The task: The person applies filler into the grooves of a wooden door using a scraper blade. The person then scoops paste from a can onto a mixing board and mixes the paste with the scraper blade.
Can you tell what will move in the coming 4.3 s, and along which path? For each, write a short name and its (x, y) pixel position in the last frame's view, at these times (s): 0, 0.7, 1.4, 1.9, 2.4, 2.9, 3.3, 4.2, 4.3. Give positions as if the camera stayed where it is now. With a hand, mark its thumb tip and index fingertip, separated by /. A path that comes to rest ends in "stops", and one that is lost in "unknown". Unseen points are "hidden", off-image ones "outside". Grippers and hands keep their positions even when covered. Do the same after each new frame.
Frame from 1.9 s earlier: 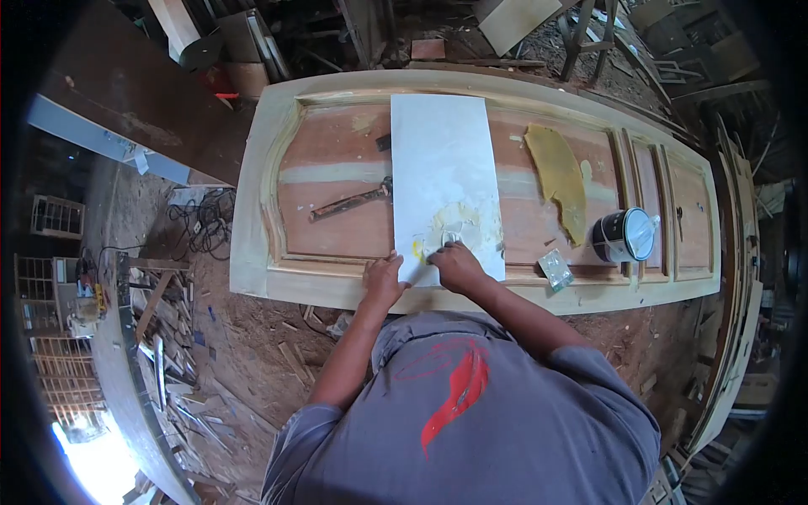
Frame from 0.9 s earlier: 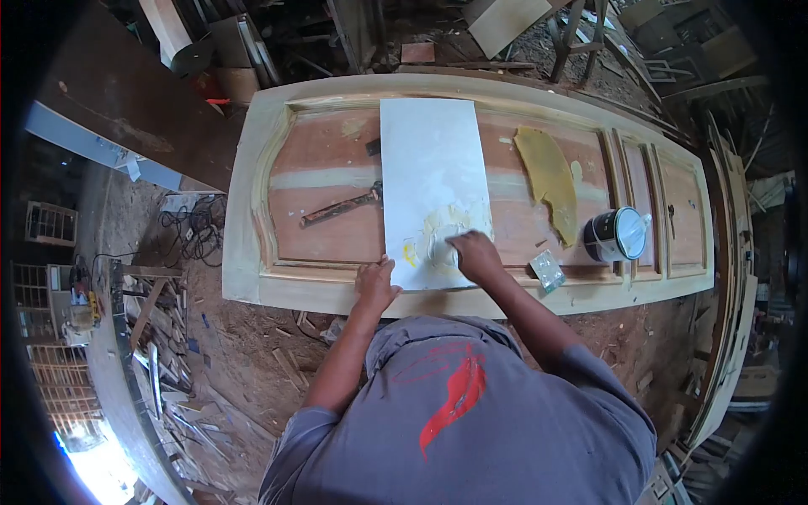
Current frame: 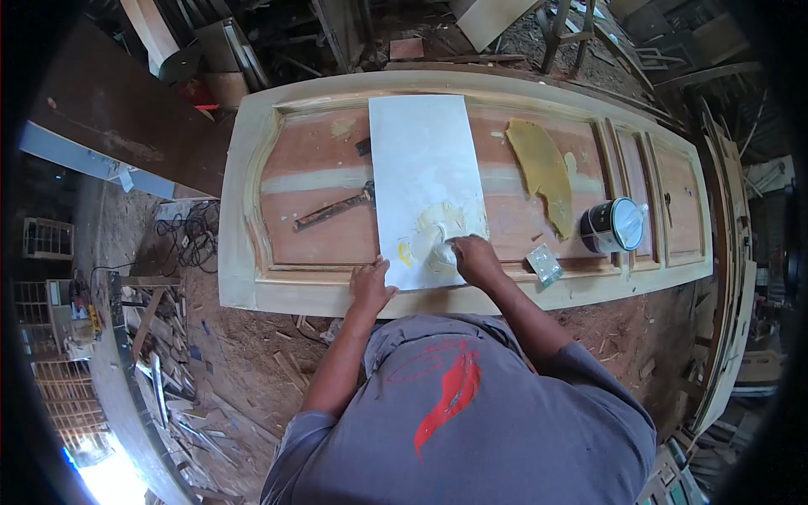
metal scraper blade: (451, 250) (440, 260) (442, 266) (444, 260) (433, 261) (433, 246) (421, 246) (438, 257) (437, 231)
right hand: (460, 253)/(452, 248) (445, 271)/(434, 266) (452, 275)/(441, 262) (453, 270)/(441, 265) (442, 270)/(433, 266) (441, 255)/(430, 247) (427, 253)/(418, 248) (450, 263)/(437, 256) (445, 240)/(433, 233)

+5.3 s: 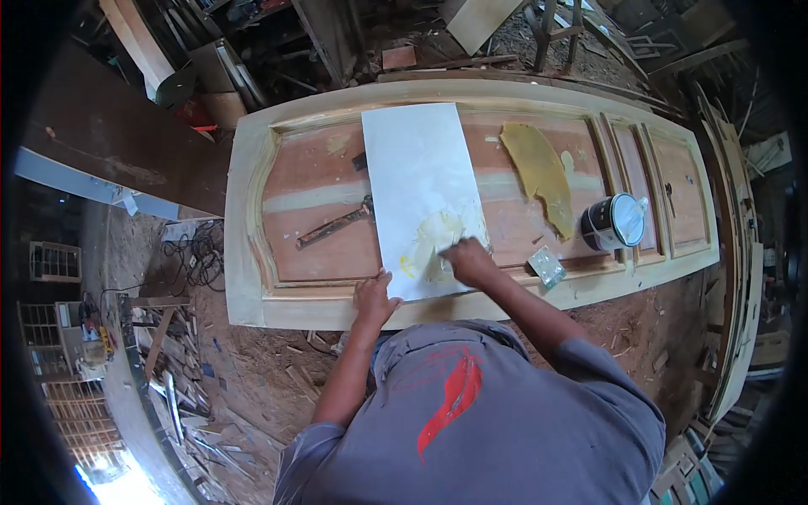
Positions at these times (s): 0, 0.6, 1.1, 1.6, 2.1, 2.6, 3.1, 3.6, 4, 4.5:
metal scraper blade: (446, 255) (454, 265) (454, 281) (446, 259) (447, 251) (441, 241) (451, 267) (448, 297) (442, 288) (445, 282)
right hand: (457, 262)/(444, 258) (462, 273)/(454, 268) (465, 286)/(454, 279) (458, 267)/(447, 262) (457, 260)/(446, 249) (451, 252)/(439, 246) (462, 274)/(450, 271) (457, 304)/(444, 296) (448, 294)/(439, 291) (454, 288)/(442, 284)

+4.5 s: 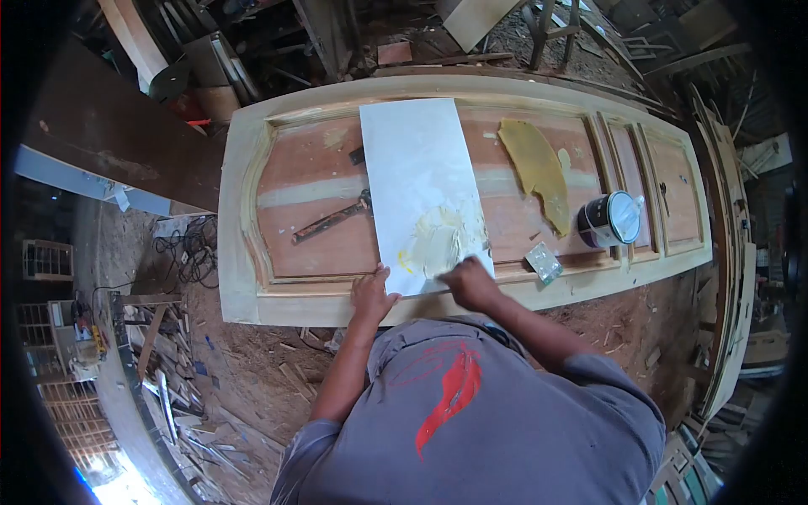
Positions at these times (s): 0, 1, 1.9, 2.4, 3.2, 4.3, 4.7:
metal scraper blade: (444, 278) (449, 237) (446, 246) (463, 237) (455, 270) (452, 244) (458, 236)
right hand: (454, 283)/(442, 280) (458, 251)/(445, 243) (456, 259)/(445, 246) (472, 242)/(464, 236) (462, 276)/(454, 266) (461, 255)/(453, 247) (462, 239)/(453, 233)

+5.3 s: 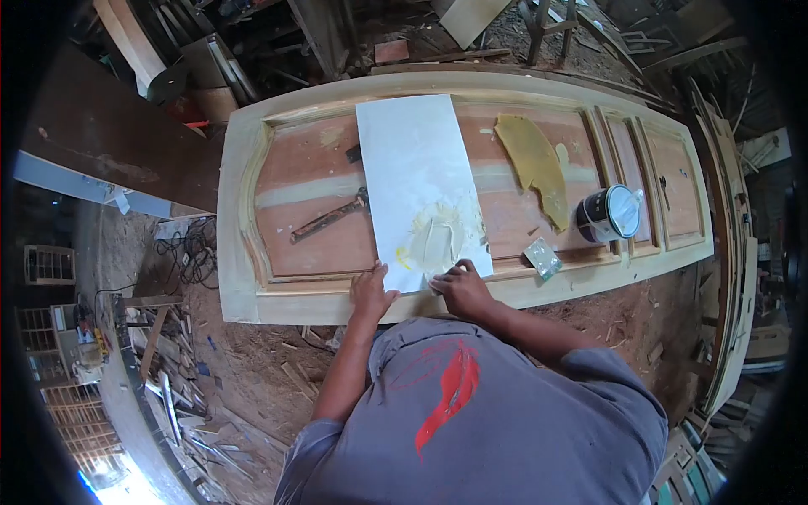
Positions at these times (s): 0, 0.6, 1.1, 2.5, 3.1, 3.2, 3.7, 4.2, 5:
white mixing board: (420, 189) (420, 189) (420, 189) (420, 189) (420, 189) (421, 188) (420, 189) (400, 194) (380, 155)
metal scraper blade: (437, 283) (441, 228) (416, 248) (447, 242) (459, 255) (462, 265) (475, 246) (460, 262) (469, 223)
left hand: (396, 295)/(385, 268) (397, 295)/(386, 267) (398, 294)/(385, 266) (397, 296)/(386, 267) (397, 295)/(382, 264) (400, 286)/(380, 262) (380, 244)/(394, 251) (352, 252)/(375, 247) (319, 227)/(349, 216)
right hand: (449, 289)/(435, 280) (446, 237)/(436, 229) (425, 255)/(416, 252) (458, 258)/(447, 248) (467, 266)/(458, 257) (468, 269)/(459, 261) (481, 255)/(483, 244) (464, 274)/(468, 262) (468, 238)/(471, 223)

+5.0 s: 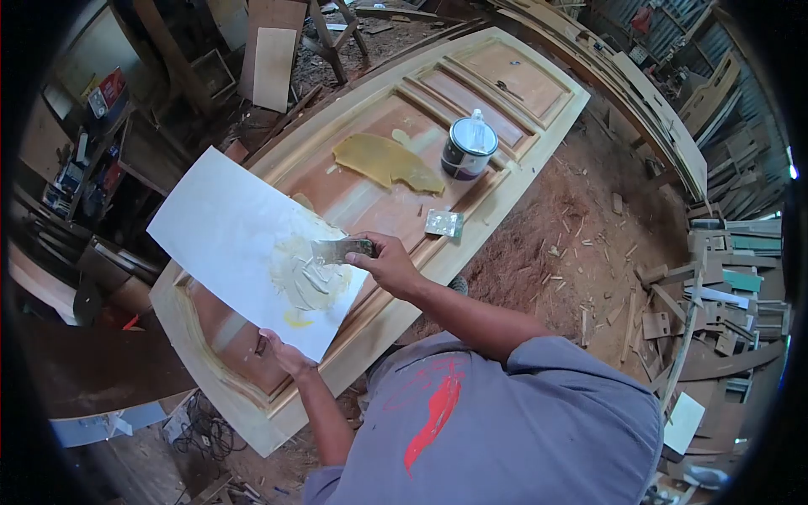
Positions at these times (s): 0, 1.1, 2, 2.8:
white mixing board: (263, 250) (360, 158) (287, 244) (309, 213)
metal scraper blade: (341, 249) (457, 118) (356, 215) (377, 192)
left hand: (259, 330)/(275, 309) (363, 214)/(360, 202) (310, 298)/(321, 285) (377, 239)/(371, 242)
right hand: (348, 259)/(343, 247) (457, 125)/(446, 117) (354, 219)/(347, 213) (376, 192)/(370, 189)

